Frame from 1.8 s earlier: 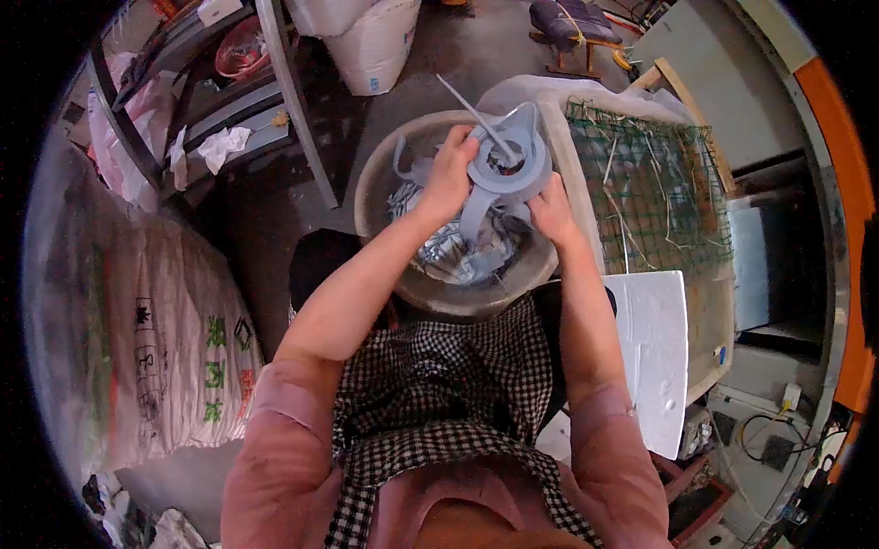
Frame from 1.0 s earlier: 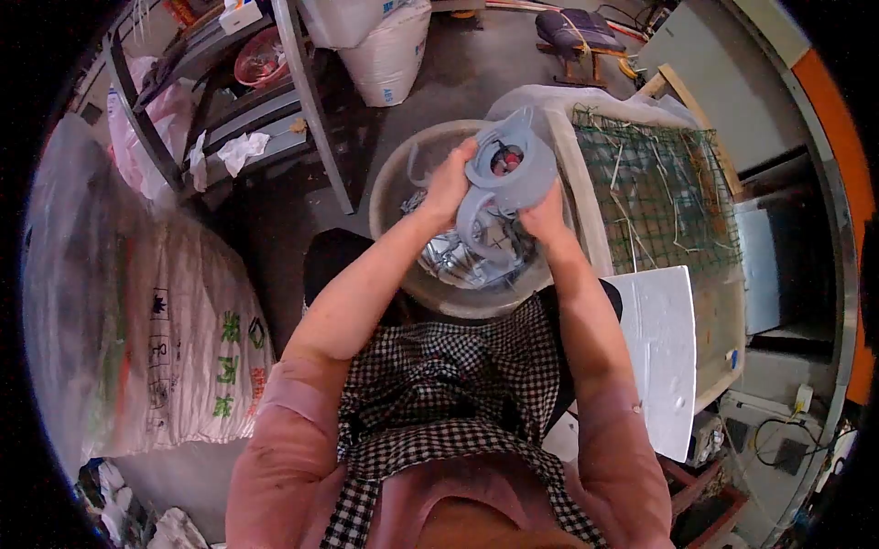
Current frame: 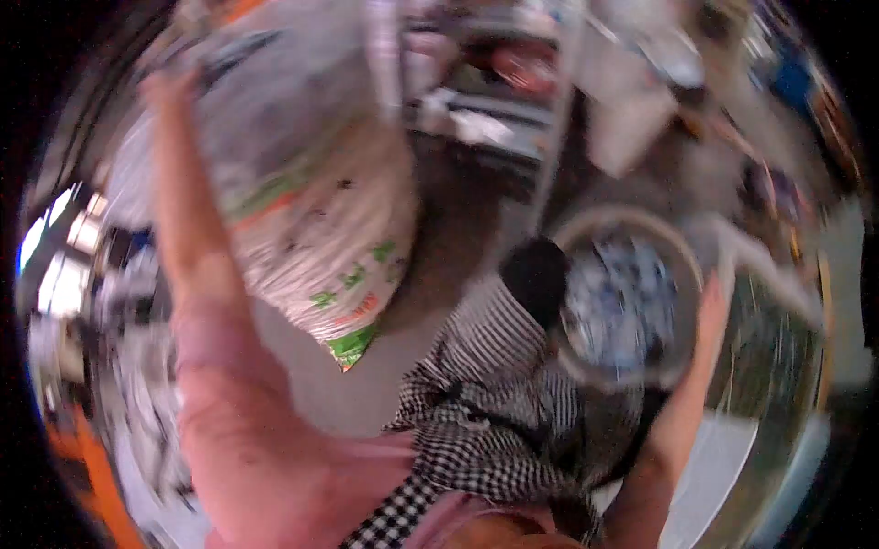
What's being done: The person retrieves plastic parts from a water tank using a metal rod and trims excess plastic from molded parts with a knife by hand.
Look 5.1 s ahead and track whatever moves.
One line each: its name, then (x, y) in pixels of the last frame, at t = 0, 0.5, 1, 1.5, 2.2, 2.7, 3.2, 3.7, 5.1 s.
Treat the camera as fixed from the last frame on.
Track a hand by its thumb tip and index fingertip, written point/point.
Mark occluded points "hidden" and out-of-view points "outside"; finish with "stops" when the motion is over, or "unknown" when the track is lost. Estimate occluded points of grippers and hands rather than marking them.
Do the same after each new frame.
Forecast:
grey plastic jug top with handle: hidden (632, 344) (639, 330) (648, 260) (658, 289) (692, 262) (684, 254) (687, 263) (687, 273)
red-handled knife: (724, 280) (739, 285) (752, 294) (755, 299) (687, 273) (705, 286) hidden hidden (679, 270)
left hand: (199, 58)/(179, 56) (606, 339)/(620, 327) (625, 328)/(631, 314) (633, 234)/(645, 238) (658, 276)/(669, 264) (681, 247)/(674, 239) (668, 222)/(677, 234) (672, 228)/(682, 237) (674, 235)/(684, 249)
right hand: (707, 284)/(709, 272) (737, 289)/(724, 301) (751, 296)/(736, 306) (749, 292)/(740, 302) (676, 284)/(677, 269) (711, 262)/(695, 274) (684, 273)/(688, 264) (696, 282)/(695, 271) (671, 295)/(674, 276)

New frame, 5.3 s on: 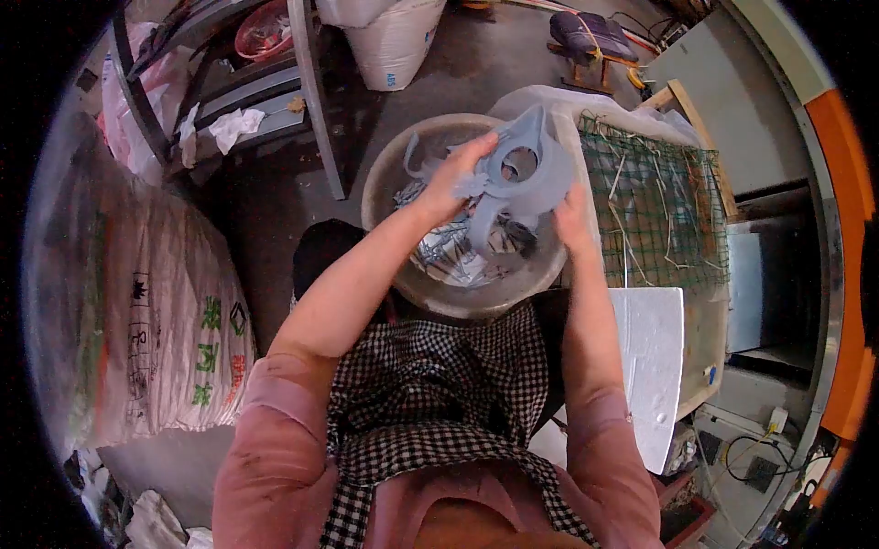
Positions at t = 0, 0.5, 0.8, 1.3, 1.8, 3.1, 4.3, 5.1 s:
grey plastic jug top with handle: (522, 169) (480, 134) (451, 140) (203, 89) hidden hidden hidden hidden
grey plastic jug top with handle: hidden hidden hidden (426, 170) (426, 170) (430, 167) (459, 105) (514, 150)
left hand: (491, 140)/(504, 143) (464, 143)/(434, 99) (441, 149)/(425, 141) (166, 125)/(206, 77) unknown
right hand: (546, 184)/(537, 167) (558, 175)/(570, 181) (546, 173)/(547, 160) (565, 173)/(567, 181) (568, 153)/(571, 164) (557, 168)/(564, 177) (567, 153)/(554, 155) (533, 180)/(528, 164)

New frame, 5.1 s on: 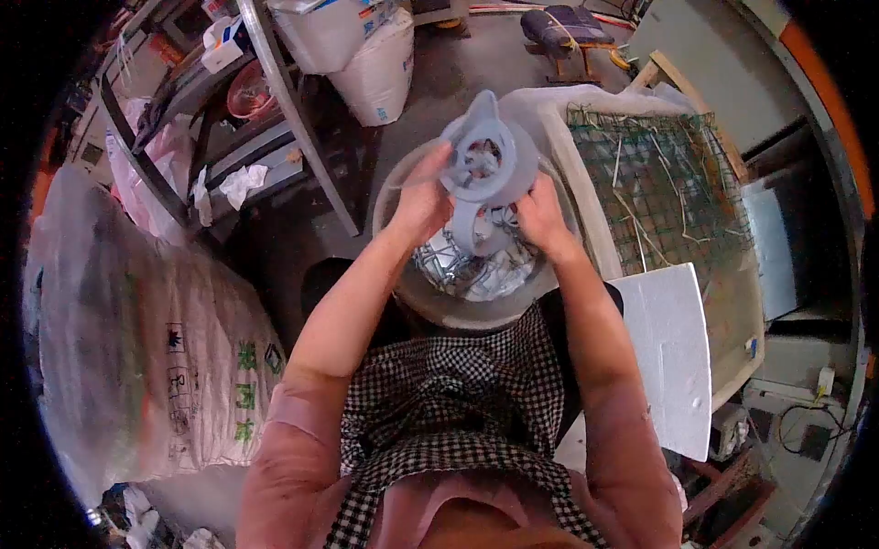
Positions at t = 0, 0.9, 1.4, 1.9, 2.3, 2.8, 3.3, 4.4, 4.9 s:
grey plastic jug top with handle: (486, 162) (493, 173) (496, 178) (500, 171) (490, 178) (456, 158) (444, 148) (419, 131) (423, 157)
red-handled knife: hidden (489, 169) (495, 169) (492, 170) (476, 177) (538, 152) (539, 152) hidden hidden
left hand: (446, 145)/(474, 146) (440, 146)/(470, 152) (444, 143)/(468, 147) (453, 145)/(473, 150) (441, 145)/(469, 157) (423, 149)/(447, 147) (429, 151)/(439, 144) (378, 144)/(395, 148) (379, 190)/(383, 178)
right hand: (502, 188)/(497, 173) (487, 197)/(482, 176) (491, 200)/(482, 172) (494, 196)/(483, 171) (494, 214)/(480, 192) (534, 153)/(535, 183) (540, 149)/(537, 173) (541, 173)/(543, 163) (526, 150)/(517, 150)

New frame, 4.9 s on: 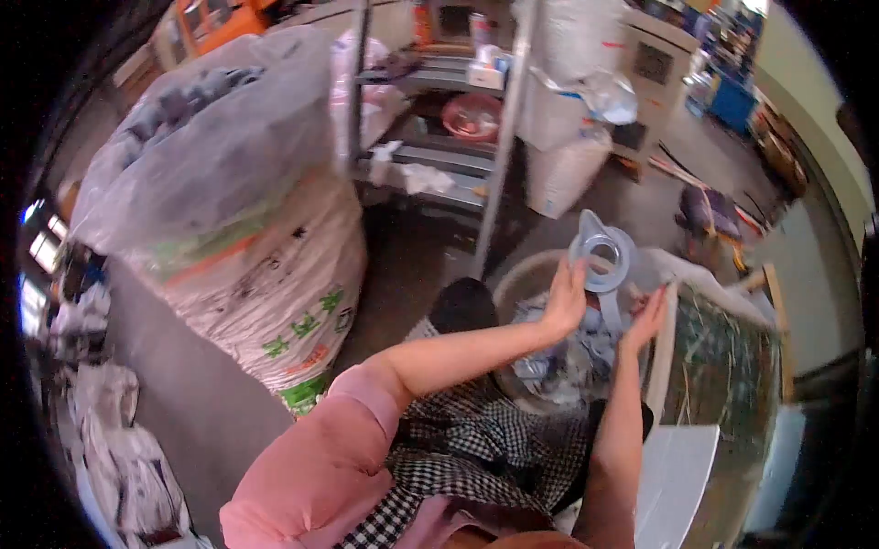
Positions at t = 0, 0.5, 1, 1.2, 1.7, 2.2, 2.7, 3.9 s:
grey plastic jug top with handle: (602, 258) (622, 276) (631, 265) (721, 305) (724, 498) (711, 515) stops
grey plastic jug top with handle: hidden hidden hidden hidden (675, 518) (675, 518) (675, 518) (692, 511)
red-handled knife: hidden (686, 311) (715, 322) (782, 372) outside (704, 522) (679, 522) (680, 521)
long metal rod: hidden hidden hidden hidden (680, 514) (680, 514) (687, 548) outside
white foam board: (673, 487) (673, 487) (673, 487) (673, 487) (673, 487) (654, 517) (648, 518) (645, 517)
left hand: (581, 260)/(575, 254) (616, 281)/(627, 280) (633, 274)/(632, 272) (718, 323)/(718, 309) (740, 494)/(735, 485) (703, 514)/(704, 508) (675, 512)/(686, 513) (673, 512)/(682, 512)
right hand: (658, 291)/(651, 289) (688, 313)/(670, 318) (717, 317)/(704, 324) (781, 374)/(768, 376) outside/(718, 548) outside outside outside

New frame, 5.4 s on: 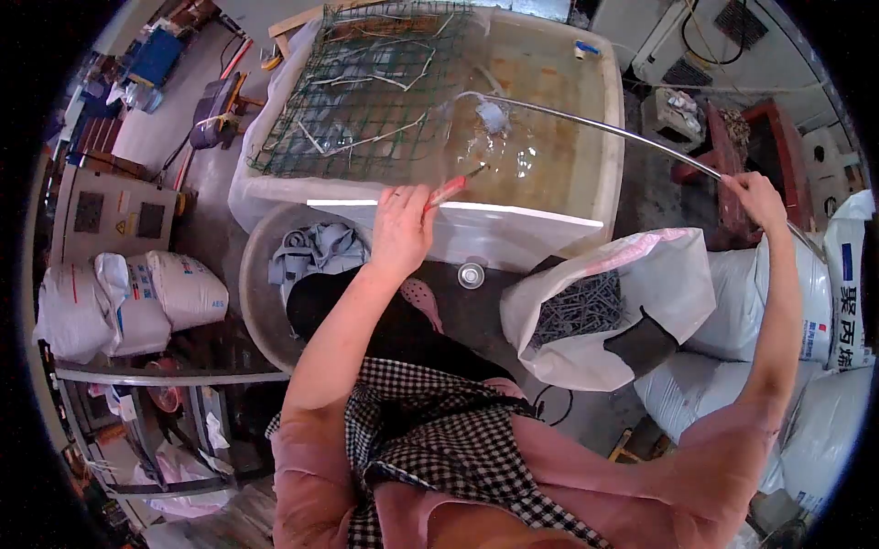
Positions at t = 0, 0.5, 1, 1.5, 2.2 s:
grey plastic jug top with handle: (490, 115) (476, 118) (438, 122) (433, 126) hidden
long metal rod: (639, 139) (632, 159) (577, 144) (609, 176) (501, 113)
right hand: (726, 178)/(738, 190) (704, 187)/(714, 201) (627, 155)/(641, 163) (675, 198)/(687, 207) (567, 129)/(581, 137)

